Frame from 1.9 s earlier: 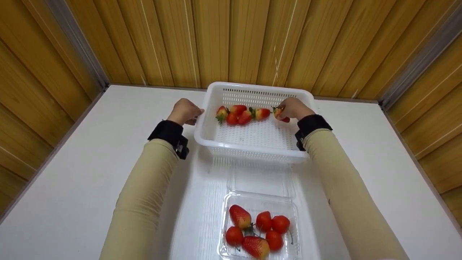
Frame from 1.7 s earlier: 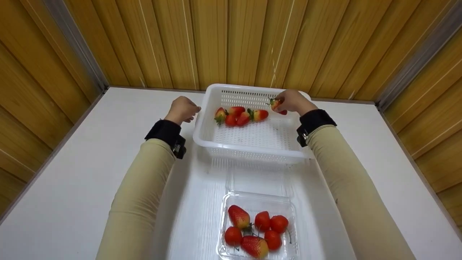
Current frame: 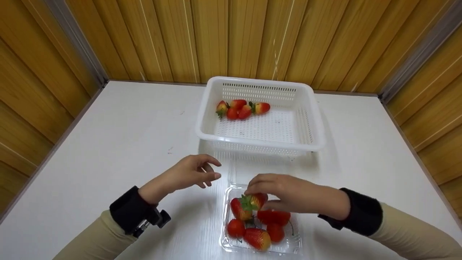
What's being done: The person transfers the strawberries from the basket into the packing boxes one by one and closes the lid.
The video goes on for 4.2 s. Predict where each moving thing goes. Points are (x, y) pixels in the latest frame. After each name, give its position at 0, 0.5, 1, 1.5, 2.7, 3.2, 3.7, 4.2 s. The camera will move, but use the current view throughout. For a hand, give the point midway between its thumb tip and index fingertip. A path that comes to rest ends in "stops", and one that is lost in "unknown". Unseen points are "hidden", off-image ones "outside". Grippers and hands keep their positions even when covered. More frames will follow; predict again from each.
red and yellow strawberry: (256, 200) (254, 212) (255, 216) (253, 218) (253, 219) (255, 217) stops
left hand: (224, 176) (229, 201) (232, 203) (233, 203) (233, 203) (229, 199) (217, 144) (201, 86)
right hand: (257, 205) (258, 215) (259, 220) (258, 220) (256, 222) (258, 220) (267, 178) (282, 101)

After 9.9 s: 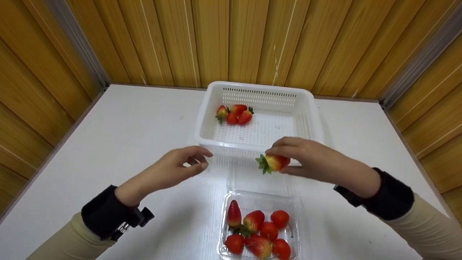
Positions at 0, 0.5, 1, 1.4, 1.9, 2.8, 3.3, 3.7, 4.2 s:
red and yellow strawberry: (275, 162) (260, 208) (257, 224) (257, 225) (257, 222) (259, 221) (264, 216) stops
left hand: (213, 164) (225, 199) (231, 210) (230, 215) (230, 216) (223, 200) (209, 169) (198, 121) (199, 85)
right hand: (277, 166) (263, 212) (261, 228) (261, 230) (261, 227) (263, 226) (265, 220) (274, 157) (267, 97)

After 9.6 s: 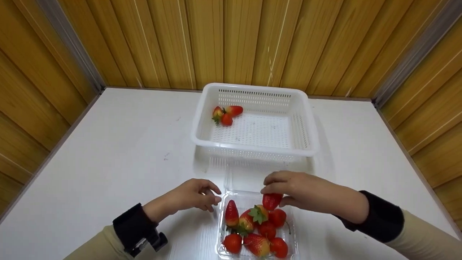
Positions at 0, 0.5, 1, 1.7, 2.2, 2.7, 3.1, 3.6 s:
large red strawberry: (272, 200) (274, 226) (277, 237) (276, 235) (275, 234) (275, 235) (277, 228) (277, 228)
left hand: (225, 200) (229, 212) (229, 214) (229, 214) (229, 213) (229, 213) (214, 183) (199, 131)
right hand: (275, 203) (278, 228) (279, 241) (278, 240) (278, 238) (278, 241) (282, 216) (274, 146)

